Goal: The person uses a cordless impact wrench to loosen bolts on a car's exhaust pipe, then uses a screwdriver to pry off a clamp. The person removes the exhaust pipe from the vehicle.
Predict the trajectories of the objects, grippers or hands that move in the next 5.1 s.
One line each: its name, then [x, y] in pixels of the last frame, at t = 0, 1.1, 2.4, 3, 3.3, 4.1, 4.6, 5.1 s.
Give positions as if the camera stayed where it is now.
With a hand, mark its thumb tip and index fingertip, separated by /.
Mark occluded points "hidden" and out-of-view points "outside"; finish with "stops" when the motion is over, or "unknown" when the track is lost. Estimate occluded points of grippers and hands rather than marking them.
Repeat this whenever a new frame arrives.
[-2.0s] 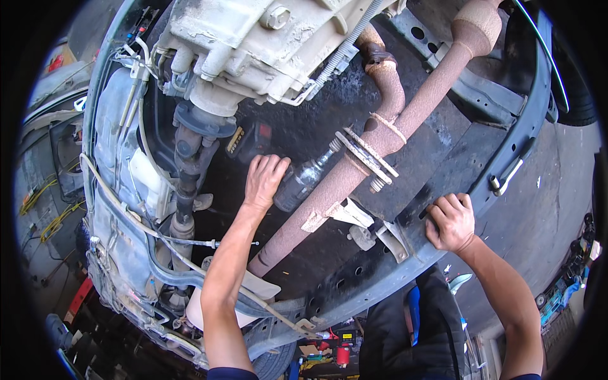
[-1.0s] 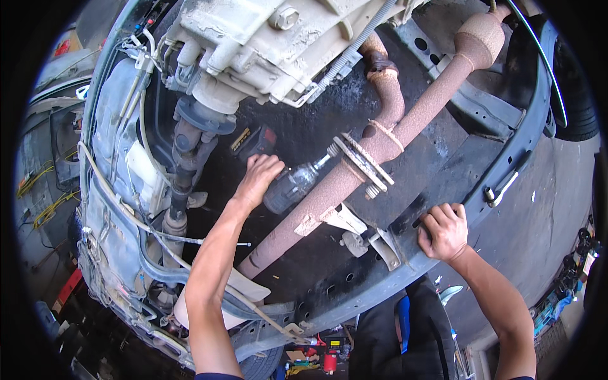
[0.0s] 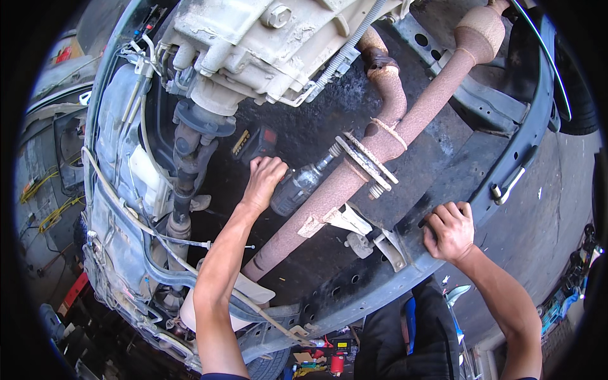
black cordless impact wrench: [282, 175] [282, 175] [281, 175] [281, 176] [282, 179] [291, 183] stops
right hand: [430, 230]/[432, 220] [431, 231]/[432, 223] [430, 232]/[432, 223] [432, 232]/[431, 223] [430, 232]/[431, 224] [423, 99]/[452, 105] stops

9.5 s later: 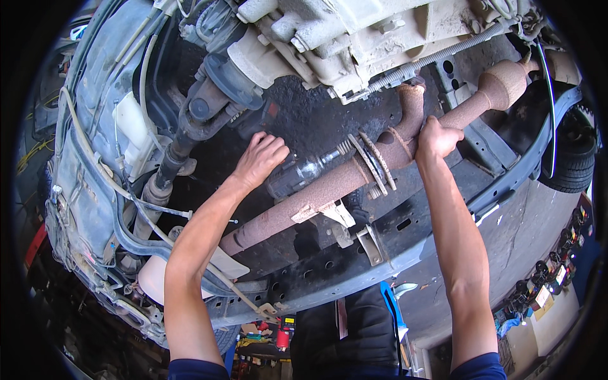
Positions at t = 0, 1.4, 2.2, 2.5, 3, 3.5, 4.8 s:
black cordless impact wrench: [283, 162] [281, 165] [280, 165] [276, 167] [257, 191] [200, 314] [318, 329]
short chrome socket: [332, 156] [330, 155] [331, 155] [331, 156] [332, 156] [330, 158] [357, 289]
left hand: [279, 159]/[281, 156] [277, 158]/[283, 153] [274, 160]/[284, 152] [274, 171]/[285, 154] [265, 201]/[267, 179] [231, 314]/[207, 307] [329, 339]/[341, 328]
right hand: [430, 119]/[455, 133] [430, 119]/[455, 132] [431, 119]/[455, 132] [432, 117]/[456, 132] [436, 121]/[469, 128] [321, 168]/[323, 153] [354, 295]/[347, 282]

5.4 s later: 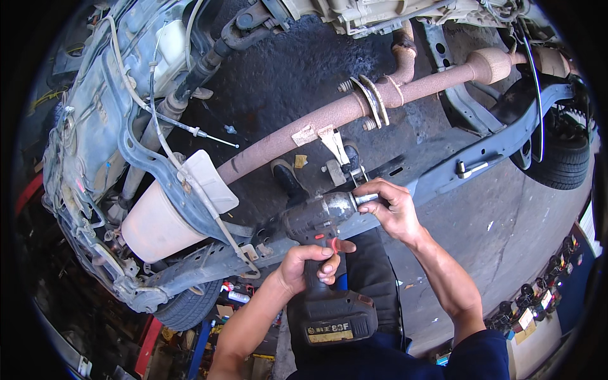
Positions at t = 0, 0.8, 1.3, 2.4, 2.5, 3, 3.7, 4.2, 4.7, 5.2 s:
black cordless impact wrench: [323, 258] [332, 188] [333, 183] [333, 183] [332, 182] [334, 182] [340, 184] [341, 217] [278, 333] [319, 326]
short chrome socket: [367, 199] [352, 133] [351, 131] [345, 130] [345, 130] [348, 129] [352, 129] [310, 239] [274, 322] hidden
left hand: [326, 247]/[351, 248] [334, 166]/[333, 181] [337, 161]/[333, 175] [342, 168]/[333, 178] [341, 167]/[334, 178] [345, 165]/[336, 174] [347, 167]/[342, 175] [345, 199]/[343, 205] [291, 336]/[284, 333] [317, 326]/[321, 324]
right hand: [362, 207]/[358, 191] [407, 167]/[410, 154] [401, 169]/[404, 165] [396, 169]/[403, 168] [397, 169]/[403, 167] [397, 168]/[404, 167] [399, 167]/[405, 165] [403, 161]/[408, 155] [375, 222]/[374, 216] outside

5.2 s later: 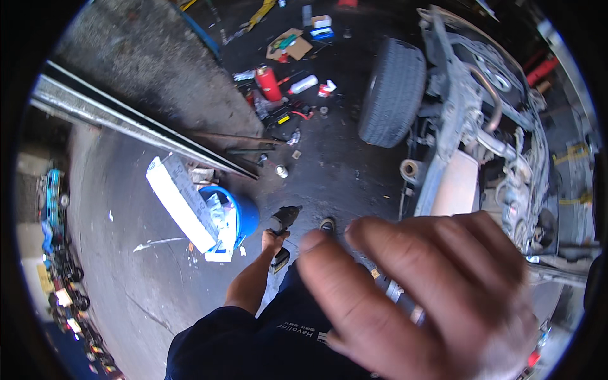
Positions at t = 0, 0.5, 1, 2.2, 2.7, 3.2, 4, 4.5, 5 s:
black cordless impact wrench: [281, 231] [258, 236] [269, 152] [304, 55] [285, 23] outside outside outside outside
left hand: [288, 235]/[282, 232] [266, 240]/[260, 237] [281, 154]/[273, 151] [314, 54]/[302, 56] [292, 23]/[283, 25] outside outside outside outside
right hand: [344, 330]/[322, 254] [229, 26]/[218, 6] [303, 58]/[301, 55] [355, 4]/[356, 6] [377, 25]/[379, 25] outside outside outside outside

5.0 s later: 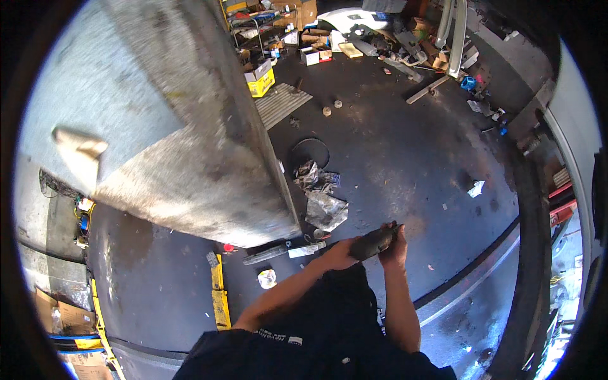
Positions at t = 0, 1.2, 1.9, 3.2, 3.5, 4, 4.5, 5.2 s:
black cordless impact wrench: [369, 247] [289, 128] [274, 121] [278, 55] [302, 57] [316, 48] [322, 46] [294, 43]
metal socket extension bar: hidden hidden hidden [276, 25] [275, 26] [270, 18] [269, 14] [249, 32]
left hand: [358, 261]/[364, 246] [295, 130]/[290, 130] [282, 121]/[274, 126] [282, 52]/[278, 56] [306, 54]/[306, 57] [316, 45]/[318, 48] [321, 42]/[325, 43] [292, 41]/[291, 45]
right hand: [404, 226]/[393, 225] [383, 129]/[385, 130] [342, 81]/[345, 82] [279, 22]/[275, 23] [278, 25]/[275, 25] [269, 20]/[272, 20] [263, 17]/[266, 18] [247, 32]/[249, 33]

